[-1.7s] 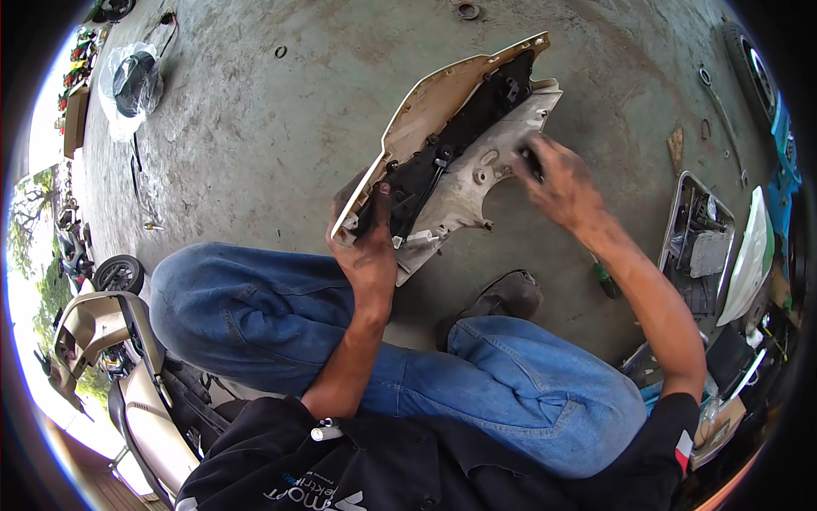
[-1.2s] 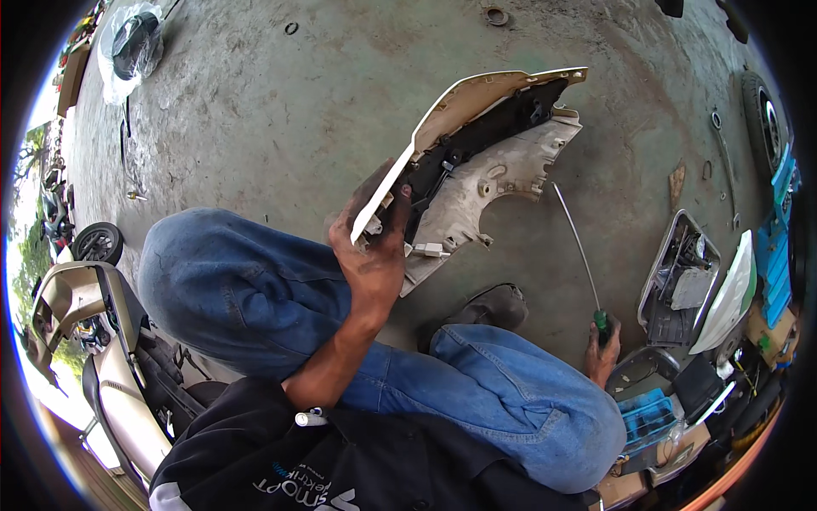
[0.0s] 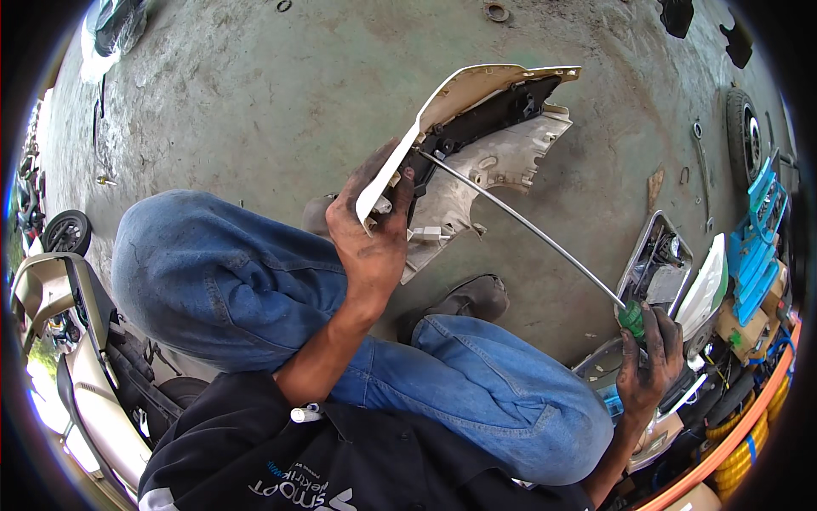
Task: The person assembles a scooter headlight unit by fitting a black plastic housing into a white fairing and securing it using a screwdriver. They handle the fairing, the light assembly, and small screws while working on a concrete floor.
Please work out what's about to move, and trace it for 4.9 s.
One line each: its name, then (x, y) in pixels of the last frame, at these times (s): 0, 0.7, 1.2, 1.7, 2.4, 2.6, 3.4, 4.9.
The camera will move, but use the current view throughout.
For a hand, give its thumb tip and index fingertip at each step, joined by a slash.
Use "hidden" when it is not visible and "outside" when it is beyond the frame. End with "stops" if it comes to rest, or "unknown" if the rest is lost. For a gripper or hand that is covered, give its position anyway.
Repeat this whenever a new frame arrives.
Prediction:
white fairing with black housing: (462, 141) (474, 143) (471, 139) (473, 137) (484, 140) (479, 141) stops
long green-handled screwdriver: (543, 236) (575, 264) (577, 278) (581, 270) (573, 295) (581, 267) (587, 266) (571, 274)
small metal screw: (419, 151) (436, 148) (432, 150) (436, 149) (441, 150) (431, 152) (439, 148) (432, 152)
right hand: (628, 336)/(646, 308) (677, 395)/(726, 352) (671, 399)/(712, 368) (660, 393)/(698, 355) (638, 401)/(688, 369) (661, 363)/(690, 321) (680, 381)/(720, 341) (646, 392)/(687, 347)

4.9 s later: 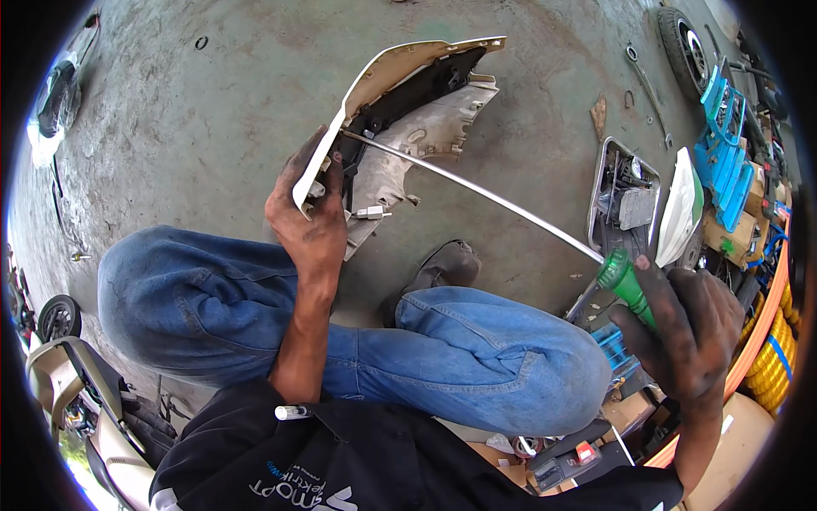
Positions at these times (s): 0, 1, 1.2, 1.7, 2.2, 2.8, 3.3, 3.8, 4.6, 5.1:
white fairing with black housing: (393, 115) (374, 121) (375, 113) (375, 119) (383, 108) (383, 110) (382, 113) (382, 115) (382, 112) (392, 110)
long green-handled screwdriver: (517, 211) (536, 173) (530, 174) (503, 180) stops
small metal screw: hidden hidden (479, 71) (504, 70) (327, 175) hidden hidden hidden hidden hidden
left hand: (336, 163)/(324, 133) (290, 170)/(271, 162) (289, 188)/(270, 168) (298, 192)/(277, 169) (294, 192)/(281, 169) (273, 186)/(296, 152) (267, 187)/(300, 154) (271, 194)/(301, 163) (277, 193)/(304, 160) (295, 186)/(321, 156)
right hand: (630, 307)/(657, 247) (524, 199)/(537, 187) (491, 100)/(492, 89) (507, 71)/(509, 67) (349, 177)/(339, 161) (345, 190)/(322, 185) (339, 196)/(318, 190) (337, 195)/(317, 190) (336, 197)/(325, 187) (346, 198)/(344, 184)

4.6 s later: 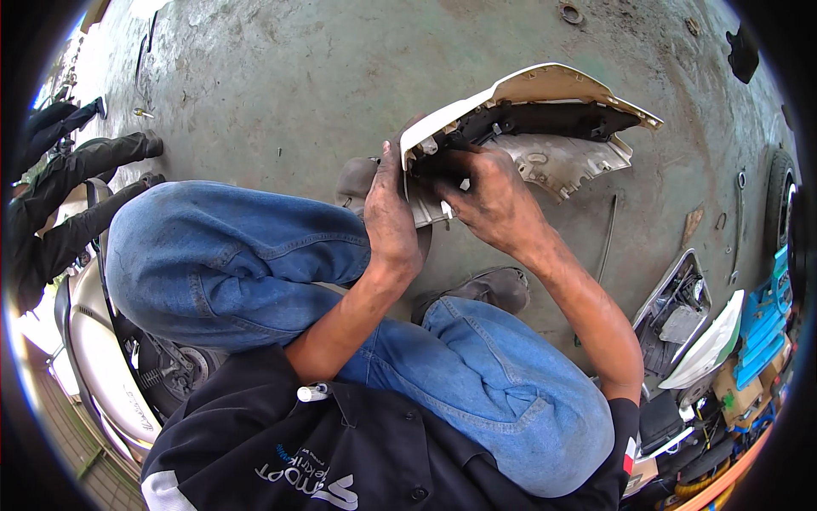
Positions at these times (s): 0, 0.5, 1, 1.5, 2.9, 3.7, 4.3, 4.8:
long green-handled screwdriver: (605, 253) (605, 253) (605, 253) (605, 253) (605, 253) (605, 253) (652, 268) (259, 39)
left hand: (379, 150)/(421, 129) (402, 152)/(438, 134) (400, 152)/(436, 130) (405, 160)/(431, 143) (401, 182)/(397, 156) (389, 173)/(415, 160) (416, 172)/(427, 150) (415, 185)/(429, 140)
right hand: (439, 183)/(431, 168) (447, 190)/(449, 173) (441, 191)/(448, 182) (443, 192)/(451, 188) (425, 201)/(444, 189) (595, 289)/(623, 284) (620, 363)/(633, 351) (614, 436)/(625, 396)

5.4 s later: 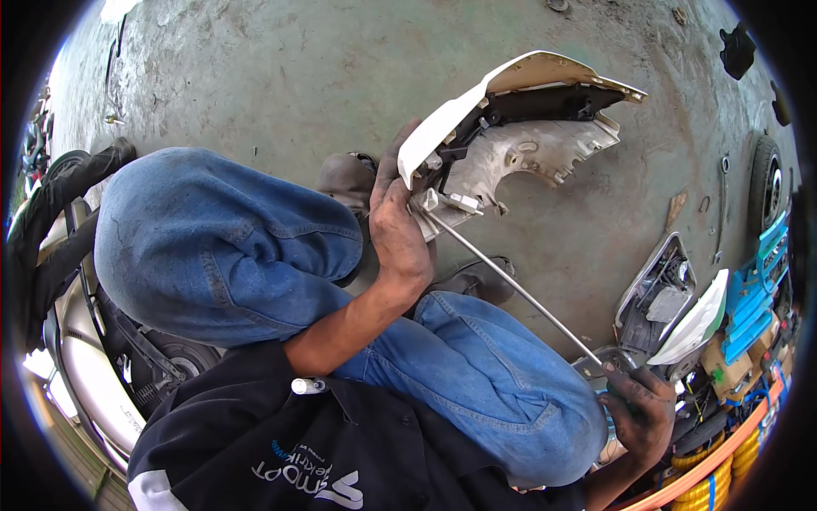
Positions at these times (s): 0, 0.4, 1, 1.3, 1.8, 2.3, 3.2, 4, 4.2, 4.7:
long green-handled screwdriver: (536, 305) (537, 326) (528, 321) (543, 318) (539, 320) (554, 322) (538, 337) (538, 344) (547, 336) (543, 349)
left hand: (404, 170)/(417, 133) (404, 171)/(413, 129) (401, 177)/(414, 134) (401, 180)/(414, 134) (395, 178)/(410, 132) (380, 171)/(413, 130) (390, 164)/(410, 129) (388, 168)/(409, 134) (389, 170)/(410, 134) (402, 168)/(401, 132)
right hand: (602, 405)/(610, 368) (592, 385)/(604, 350) (594, 386)/(605, 349) (613, 397)/(610, 367) (620, 438)/(631, 418) (652, 498)/(699, 458) (620, 509)/(692, 474) (600, 483)/(638, 465) (611, 470)/(646, 450) (604, 460)/(626, 442)

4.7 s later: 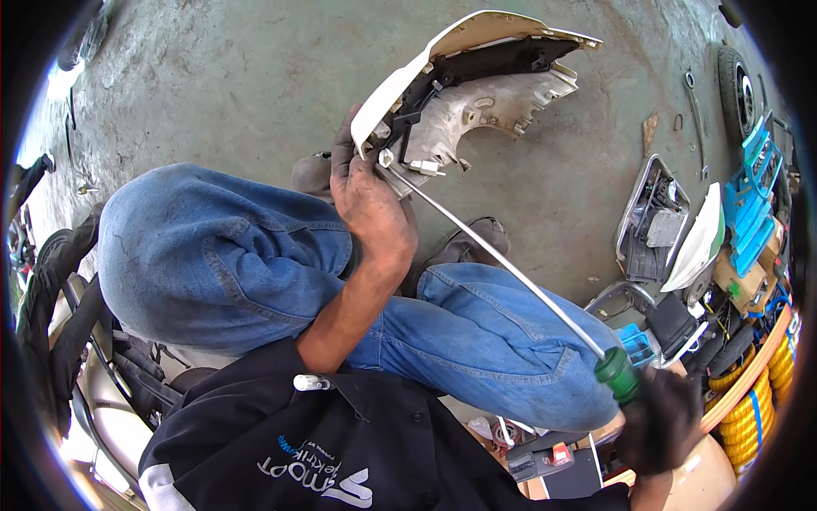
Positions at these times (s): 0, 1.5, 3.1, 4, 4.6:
white fairing with black housing: (457, 77) (461, 69) (480, 76) (478, 71) (491, 82)
long green-handled screwdriver: (523, 281) (512, 260) (527, 266) (500, 263) (523, 270)
left hand: (369, 152)/(362, 119) (367, 154)/(358, 136) (376, 141)/(363, 120) (370, 142)/(351, 115) (372, 130)/(348, 104)
right hand: (637, 399)/(657, 377) (612, 389)/(618, 372) (625, 374)/(634, 336) (578, 389)/(601, 341) (611, 390)/(612, 358)

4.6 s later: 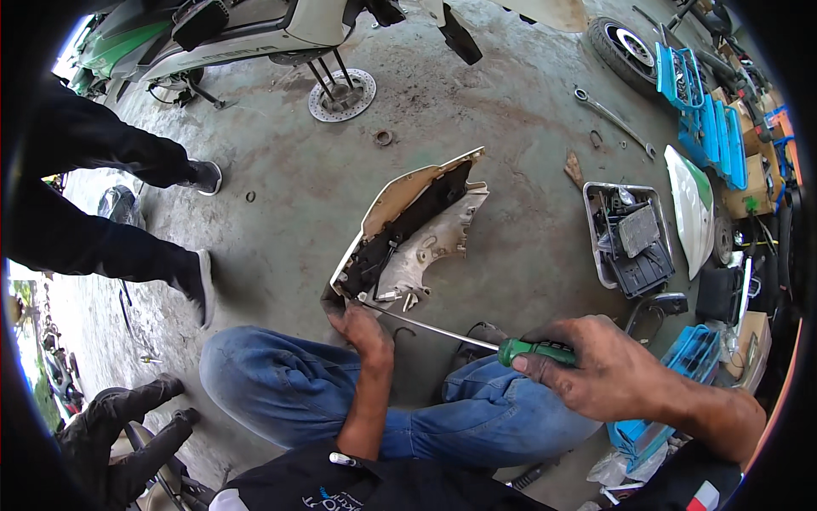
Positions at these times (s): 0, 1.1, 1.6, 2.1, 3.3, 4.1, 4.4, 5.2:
white fairing with black housing: (411, 230) (401, 243) (401, 293) (399, 291) (399, 287) stops
long green-handled screwdriver: (466, 339) (524, 280) stops
small metal screw: hidden hidden (453, 177) (453, 177) (453, 177) (453, 177) (453, 177) (474, 187)
left hand: (351, 295)/(331, 283) (363, 301)/(336, 270) (381, 258)/(368, 247) (369, 243)/(353, 226) (381, 254)/(364, 245) (377, 245)/(360, 241) (377, 247)/(360, 243) (378, 245)/(360, 234)
right hand: (527, 371)/(541, 354) (447, 209)/(450, 216) (414, 258)/(414, 235) (398, 243)/(393, 213) (408, 215)/(409, 196) (406, 198)/(409, 173) (456, 180)/(459, 168) (476, 187)/(476, 181)

